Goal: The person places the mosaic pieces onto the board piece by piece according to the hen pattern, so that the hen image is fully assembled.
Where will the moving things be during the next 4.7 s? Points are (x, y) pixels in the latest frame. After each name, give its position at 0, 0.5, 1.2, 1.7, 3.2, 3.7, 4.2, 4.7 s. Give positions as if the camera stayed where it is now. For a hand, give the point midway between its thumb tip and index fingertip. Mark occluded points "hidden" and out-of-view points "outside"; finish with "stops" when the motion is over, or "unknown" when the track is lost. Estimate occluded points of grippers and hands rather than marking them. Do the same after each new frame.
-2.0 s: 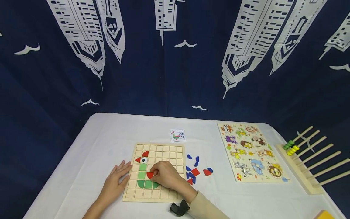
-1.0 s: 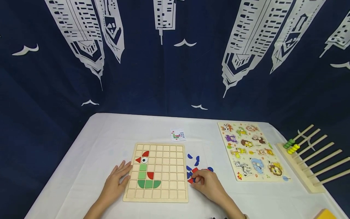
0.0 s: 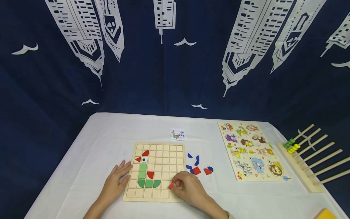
red triangle piece: (172, 186) (148, 194) stops
red square piece: (196, 171) (196, 171) (196, 171) (197, 171) (159, 174) stops
right hand: (177, 186) (153, 194) (162, 192) (200, 173) (165, 175) (164, 175) (173, 174) (212, 175)

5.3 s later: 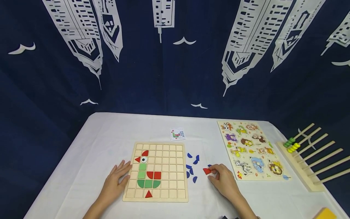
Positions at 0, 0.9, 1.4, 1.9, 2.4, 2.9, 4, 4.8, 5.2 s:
red quarter-circle piece: (207, 171) (200, 173) (195, 169) (166, 174) stops
blue semicircle piece: (195, 179) (195, 179) (195, 179) (195, 179) (195, 179) (195, 179) (169, 166) (166, 168) (166, 168)
right hand: (213, 174) (204, 173) (196, 170) (168, 174) (173, 172) (200, 181) (175, 167) (190, 167) (195, 173)

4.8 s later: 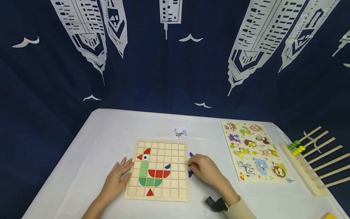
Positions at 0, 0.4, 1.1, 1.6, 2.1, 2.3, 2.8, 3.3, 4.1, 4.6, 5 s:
blue semicircle piece: (193, 171) (193, 171) (194, 166) (176, 159) stops
blue semicircle piece: (213, 167) (213, 167) (213, 167) (213, 167) (213, 167) (213, 167) (213, 167) (213, 166) (205, 169) (187, 160) (182, 159)
right hand: (192, 166) (197, 172) (197, 167) (180, 159) (184, 157) (195, 156) (218, 164) (216, 166) (208, 170) (191, 161) (187, 160)

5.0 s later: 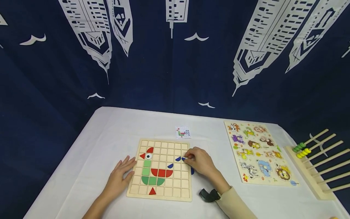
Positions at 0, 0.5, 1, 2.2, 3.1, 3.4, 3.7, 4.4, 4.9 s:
blue semicircle piece: (192, 171) (192, 171) (193, 170) (178, 166) stops
blue semicircle piece: (193, 164) (193, 164) (193, 164) hidden (193, 163) (194, 162) (186, 165) stops
right hand: (189, 160) (200, 172) (197, 171) (183, 167) (198, 164) (197, 164) (190, 167) (206, 164) (203, 162)

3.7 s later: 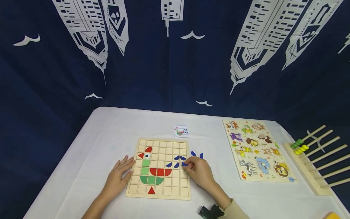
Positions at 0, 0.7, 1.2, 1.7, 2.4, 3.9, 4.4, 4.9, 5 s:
blue semicircle piece: hidden (199, 160) (199, 160) (192, 163) (176, 173) stops
blue semicircle piece: (193, 153) (193, 153) (193, 153) (193, 153) (193, 153) (184, 172) stops
right hand: (188, 166) (204, 163) (202, 160) (195, 165) (185, 170) (188, 174) (190, 170) (207, 158) (206, 157)

